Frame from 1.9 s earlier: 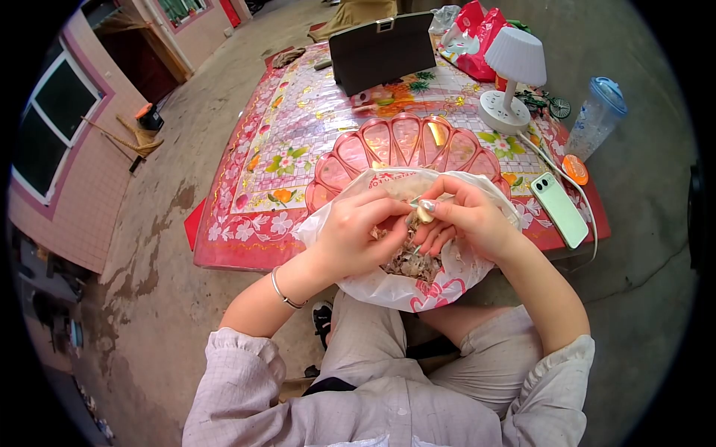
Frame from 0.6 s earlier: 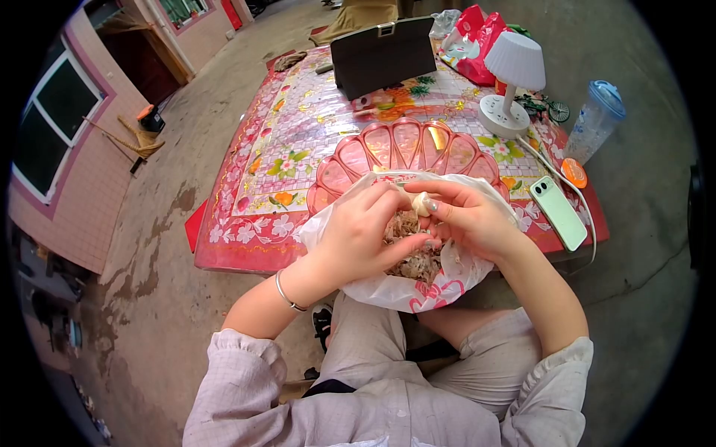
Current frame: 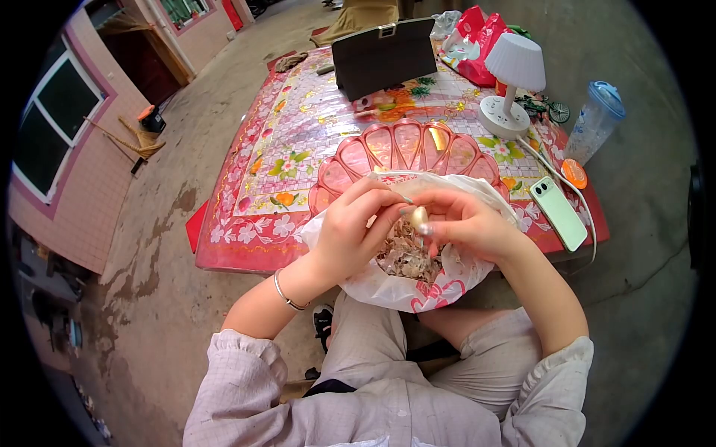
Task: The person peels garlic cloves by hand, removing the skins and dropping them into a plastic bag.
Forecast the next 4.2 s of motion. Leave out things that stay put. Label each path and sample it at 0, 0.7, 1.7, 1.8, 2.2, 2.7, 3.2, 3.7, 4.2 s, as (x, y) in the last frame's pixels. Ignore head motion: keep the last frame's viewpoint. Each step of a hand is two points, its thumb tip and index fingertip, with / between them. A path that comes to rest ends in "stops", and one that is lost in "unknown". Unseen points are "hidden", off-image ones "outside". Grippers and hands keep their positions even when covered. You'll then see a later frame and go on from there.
left hand: (400, 208)/(399, 199) (403, 227)/(412, 211) (402, 223)/(409, 213) (400, 223)/(406, 212) (408, 226)/(412, 209) (406, 225)/(415, 213) (405, 222)/(413, 210) (414, 235)/(418, 225) (410, 232)/(419, 220)
right hand: (426, 223)/(405, 201) (426, 230)/(413, 201) (421, 238)/(410, 210) (422, 238)/(408, 210) (422, 227)/(410, 201) (428, 232)/(414, 202) (429, 235)/(415, 205) (427, 231)/(421, 200) (429, 230)/(421, 199)

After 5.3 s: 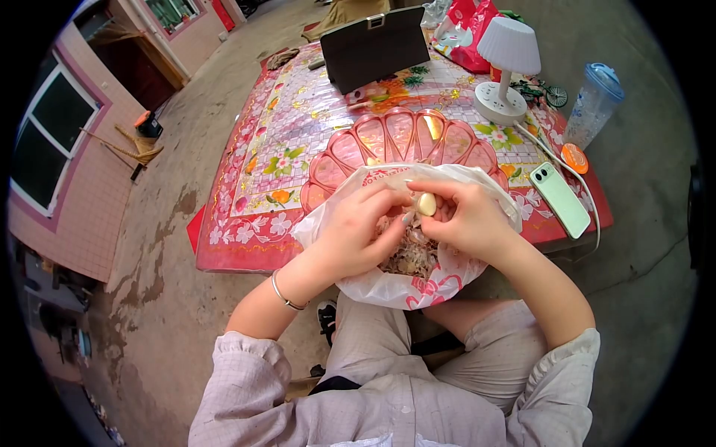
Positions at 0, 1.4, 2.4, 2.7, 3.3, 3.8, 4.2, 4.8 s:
garlic clove: (427, 205) (422, 213) (419, 217) (418, 218) (420, 217) (419, 218) (417, 218) (414, 213)

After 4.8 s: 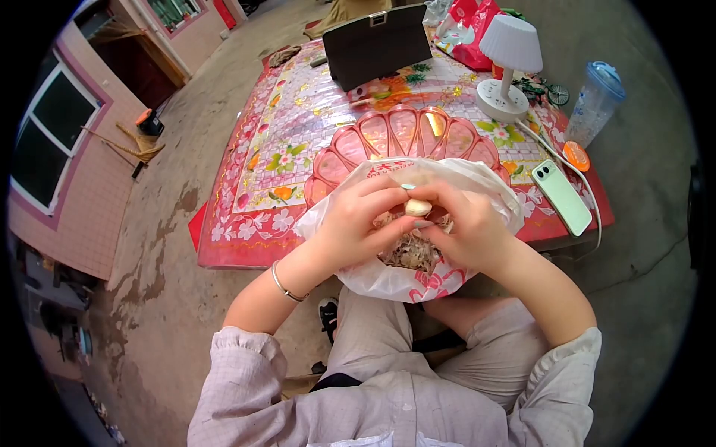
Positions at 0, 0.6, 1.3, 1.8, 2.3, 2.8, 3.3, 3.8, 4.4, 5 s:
garlic clove: (417, 208) (410, 215) (410, 225) (407, 222) (406, 219) (405, 216) (405, 214) (403, 209) (406, 205) (410, 209)
left hand: (410, 219)/(411, 198) (413, 224)/(409, 217) (408, 238)/(400, 227) (408, 235)/(400, 227) (408, 226)/(405, 231) (404, 219)/(409, 222) (403, 214)/(407, 223) (395, 197)/(397, 218) (402, 196)/(407, 212) (402, 205)/(402, 217)
right hand: (422, 218)/(417, 192) (432, 225)/(422, 208) (428, 221)/(424, 216) (428, 222)/(422, 216) (429, 224)/(419, 216) (427, 218)/(417, 215) (427, 215)/(416, 210) (428, 206)/(422, 198) stops

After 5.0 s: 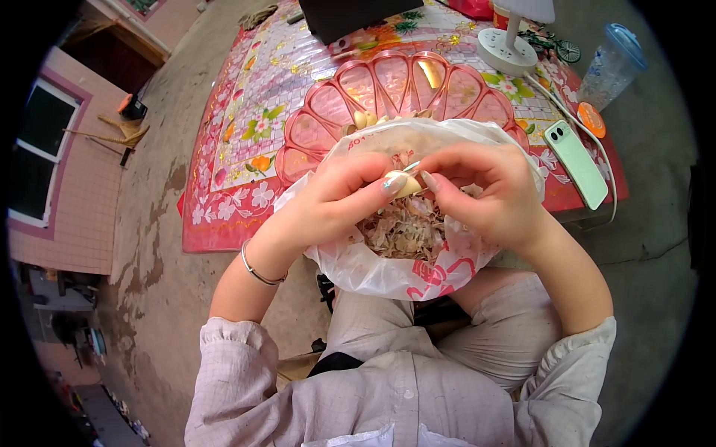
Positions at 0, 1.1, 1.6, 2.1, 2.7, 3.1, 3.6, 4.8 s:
left hand: (395, 180)/(396, 194) (404, 201)/(378, 186) (395, 202)/(394, 172) (401, 211)/(388, 178) (408, 222)/(392, 181) (408, 214)/(391, 185) (405, 212)/(390, 180) (405, 206)/(386, 185)
right hand: (432, 183)/(425, 170) (425, 211)/(399, 171) (417, 223)/(399, 185) (423, 210)/(405, 185) (432, 190)/(416, 186) (424, 200)/(417, 174) (437, 169)/(434, 158) (427, 208)/(428, 209)

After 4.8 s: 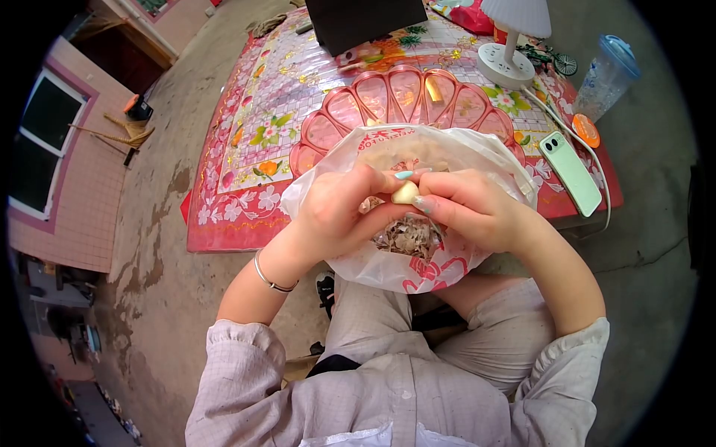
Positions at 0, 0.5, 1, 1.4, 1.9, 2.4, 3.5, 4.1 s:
garlic clove: (405, 194) (405, 195) (389, 180) (400, 178) (403, 180) (402, 180) (395, 173) (397, 180)
left hand: (405, 206)/(388, 186) (405, 211)/(387, 185) (394, 188)/(386, 167) (396, 185)/(395, 161) (400, 184)/(394, 170) (405, 191)/(394, 168) (397, 189)/(383, 161) (393, 169)/(404, 181)
right hand: (425, 207)/(426, 210) (434, 211)/(426, 217) (428, 204)/(420, 202) (427, 188)/(418, 166) (427, 184)/(421, 170) (428, 181)/(425, 172) (446, 172)/(447, 172) (426, 193)/(427, 171)

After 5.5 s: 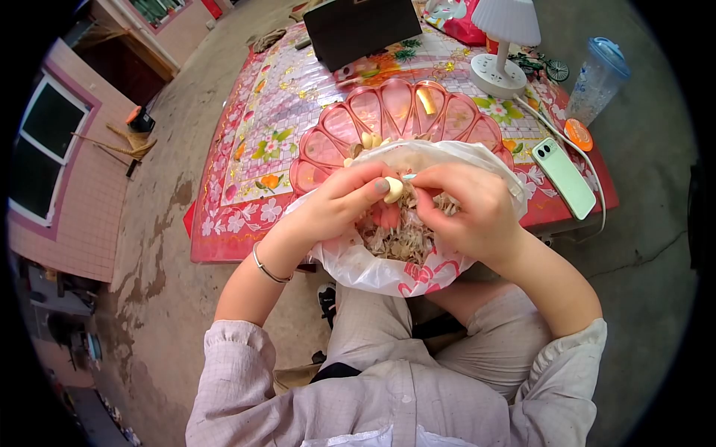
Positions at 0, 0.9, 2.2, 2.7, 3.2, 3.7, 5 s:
garlic clove: (393, 190) (395, 194) (404, 208) (396, 197) (403, 206) (402, 208) (396, 192)
left hand: (387, 180)/(399, 191) (388, 198)/(396, 173) (388, 213)/(387, 203) (385, 215)/(365, 179) (393, 215)/(385, 184) (393, 216)/(367, 185) (398, 201)/(384, 186)
right hand: (421, 193)/(423, 182) (419, 187)/(409, 205) (412, 211)/(403, 212) (408, 211)/(400, 195) (421, 207)/(398, 207) (419, 213)/(410, 209) (421, 196)/(418, 182)

